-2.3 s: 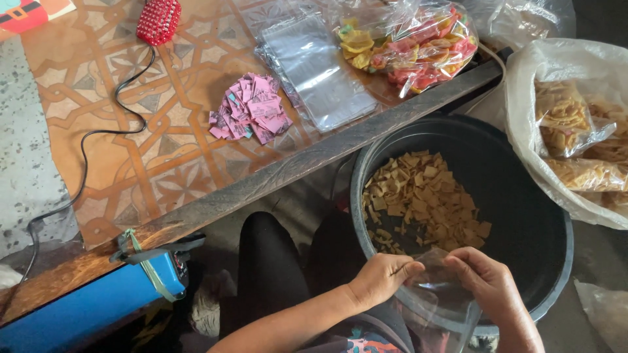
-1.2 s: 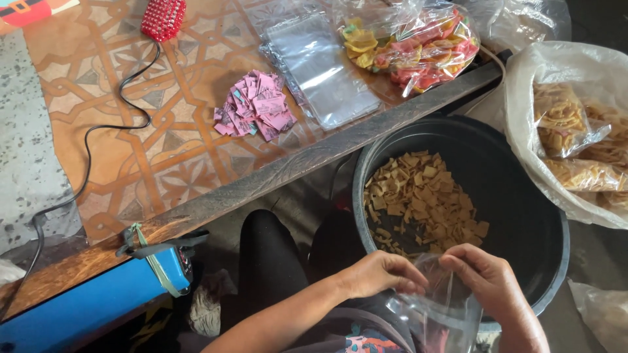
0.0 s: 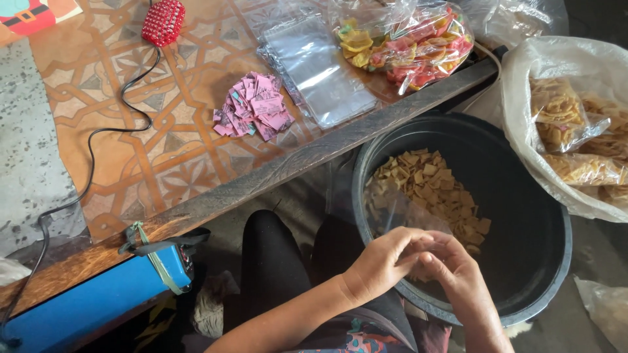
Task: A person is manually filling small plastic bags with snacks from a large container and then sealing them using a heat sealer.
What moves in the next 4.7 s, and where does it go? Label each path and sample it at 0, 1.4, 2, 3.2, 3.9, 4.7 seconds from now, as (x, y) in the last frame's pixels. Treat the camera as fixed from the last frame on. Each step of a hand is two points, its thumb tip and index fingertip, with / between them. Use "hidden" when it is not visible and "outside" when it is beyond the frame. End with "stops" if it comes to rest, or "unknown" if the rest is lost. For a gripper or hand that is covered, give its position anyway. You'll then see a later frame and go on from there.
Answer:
small clear plastic snack bag: (404, 224) (409, 212) (420, 232) (409, 192) (431, 235) (417, 209)
left hand: (423, 258)/(429, 239) (392, 240)/(428, 212) (401, 240)/(418, 220) (391, 196)/(405, 173) (437, 248)/(437, 214) (410, 215)/(414, 190)
right hand: (425, 255)/(420, 238) (424, 252)/(424, 248) (433, 256)/(432, 240) (373, 231)/(375, 221) (464, 225)/(457, 212) (446, 257)/(448, 250)

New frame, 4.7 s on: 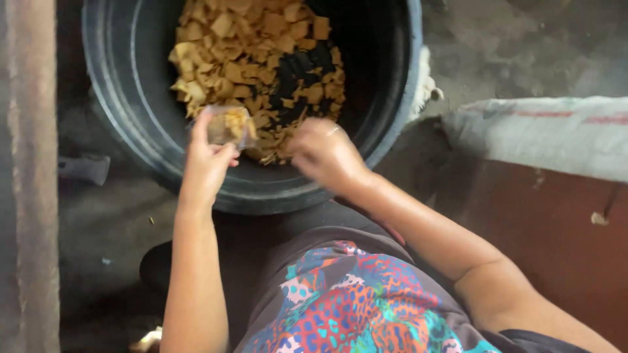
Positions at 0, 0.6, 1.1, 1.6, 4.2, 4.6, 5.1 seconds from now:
small clear plastic snack bag: (230, 127) (239, 143) (195, 163) (181, 156) (150, 181) (121, 220) (92, 185)
large black plastic tub: (253, 59) (264, 73) (252, 91) stops
left hand: (229, 145)/(205, 110) (235, 164)/(222, 135) (185, 179)/(178, 138) (175, 174)/(168, 133) (128, 191)/(137, 153) (51, 234)/(72, 192) (9, 223)/(12, 185)
right hand: (295, 154)/(291, 145) (385, 92)/(399, 73) (482, 71)/(482, 85) (442, 59)/(437, 61) (463, 69)/(466, 48) (418, 144)/(411, 139) (411, 148)/(408, 144)

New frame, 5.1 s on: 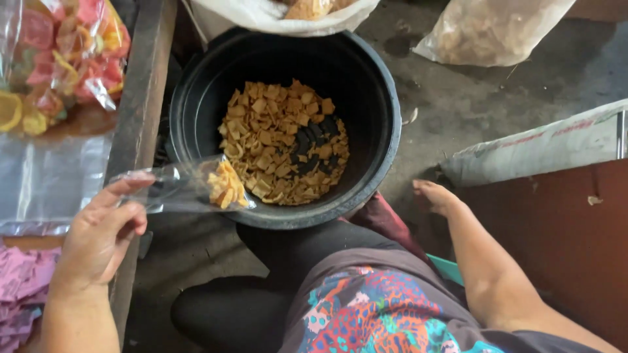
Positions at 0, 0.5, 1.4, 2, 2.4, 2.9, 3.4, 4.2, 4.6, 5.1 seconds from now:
white sack of packed snacks: (285, 14) (285, 14) (285, 14) (285, 14) (285, 14) outside outside outside stops
left hand: (141, 208)/(148, 183) (132, 207)/(136, 185) (124, 205)/(123, 184) (137, 210)/(138, 187) (139, 207)/(142, 187) (150, 206)/(160, 188) (151, 205)/(160, 186) (129, 202)/(133, 181) (125, 206)/(122, 187) (130, 204)/(130, 185)
right hand: (418, 179)/(415, 180) (385, 145)/(393, 133) (382, 156)/(387, 149) (403, 175)/(401, 170) (421, 110)/(419, 117) (320, 24)/(313, 41) outside (427, 159)/(420, 161) (412, 125)/(411, 117) (405, 109)/(412, 91)

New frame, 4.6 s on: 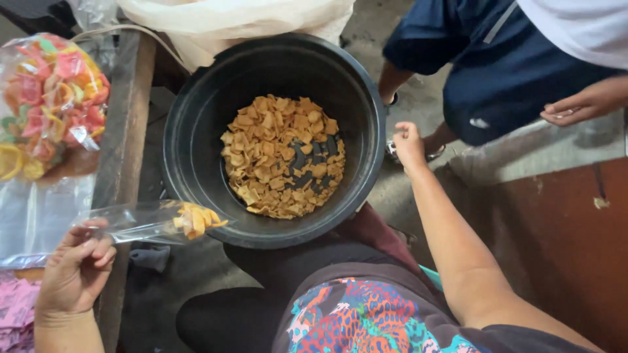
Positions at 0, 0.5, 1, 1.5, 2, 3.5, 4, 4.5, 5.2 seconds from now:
small clear plastic snack bag: (157, 222) (158, 223) (172, 214) (209, 172) (229, 192) (222, 187) (210, 199) (217, 178) (273, 150)
left hand: (96, 243)/(91, 226) (102, 240)/(100, 223) (148, 235)/(145, 200) (205, 195)/(189, 164) (225, 206)/(218, 180) (218, 205)/(200, 177) (204, 219)/(187, 198) (210, 195)/(198, 170) (286, 161)/(266, 134)
right hand: (399, 135)/(399, 126) (387, 121)/(393, 101) (345, 135)/(340, 127) (284, 252)/(270, 233) (285, 247)/(270, 232) (286, 186)/(289, 179) (260, 115)/(258, 88) (281, 164)/(272, 154) (268, 142)/(264, 128)

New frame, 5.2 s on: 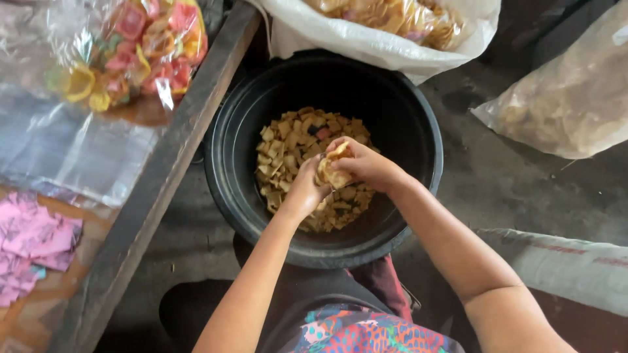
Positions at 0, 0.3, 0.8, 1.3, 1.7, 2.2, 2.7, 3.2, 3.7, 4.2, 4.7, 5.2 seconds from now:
small clear plastic snack bag: (327, 175) (319, 187) (280, 179) (276, 174) (305, 176) (301, 182) (262, 172) (283, 178) (316, 187) (282, 171) (274, 196) (297, 192)
handful of yellow chips: (338, 165) (322, 178) hidden hidden hidden hidden hidden hidden hidden hidden hidden hidden
handful of yellow chips: hidden hidden hidden (322, 224) (332, 167) hidden hidden hidden hidden hidden hidden hidden
handful of yellow chips: hidden hidden hidden hidden hidden hidden hidden (328, 215) (328, 186) hidden hidden hidden
handful of yellow chips: hidden hidden hidden hidden hidden hidden hidden hidden hidden hidden (318, 231) (331, 209)
left hand: (336, 190)/(325, 155) (326, 194)/(311, 160) (273, 196)/(265, 161) (277, 193)/(268, 160) (304, 196)/(292, 162) (304, 200)/(288, 165) (258, 196)/(242, 158) (286, 198)/(271, 162) (319, 204)/(304, 168) (286, 190)/(264, 154) (276, 215)/(258, 179) (298, 214)/(284, 179)
right hand: (328, 166)/(327, 150) (318, 179)/(314, 161) (293, 201)/(297, 187) (327, 230)/(320, 215) (326, 168)/(321, 156) (332, 169)/(330, 153) (314, 227)/(301, 211) (327, 216)/(318, 206) (325, 166)/(314, 159) (358, 181)/(366, 171) (312, 238)/(312, 219) (330, 211)/(322, 202)

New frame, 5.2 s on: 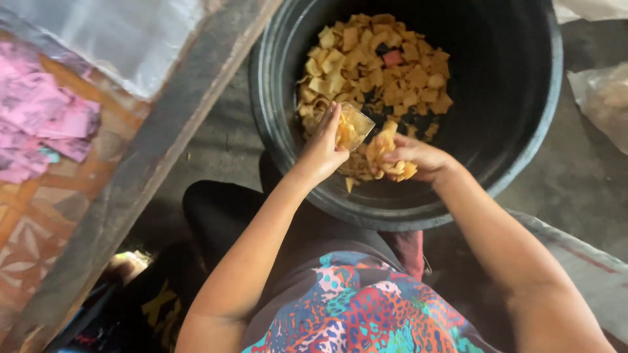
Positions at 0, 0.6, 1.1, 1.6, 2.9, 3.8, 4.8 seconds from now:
small clear plastic snack bag: (350, 127) (371, 138) (368, 148) (388, 119) (325, 221) (140, 306) (176, 280)
handful of yellow chips: (383, 159) (374, 139) hidden hidden hidden hidden hidden
left hand: (343, 153)/(340, 106) (368, 155)/(363, 108) (364, 160)/(371, 121) (289, 159)/(316, 132) (295, 280)/(297, 149) (205, 296)/(162, 252) (183, 311)/(159, 272)
right hand: (382, 162)/(374, 147) (383, 147)/(372, 123) (378, 167)/(373, 165) (450, 55)/(440, 75) (318, 203)/(343, 184) outside (66, 97)/(61, 86)

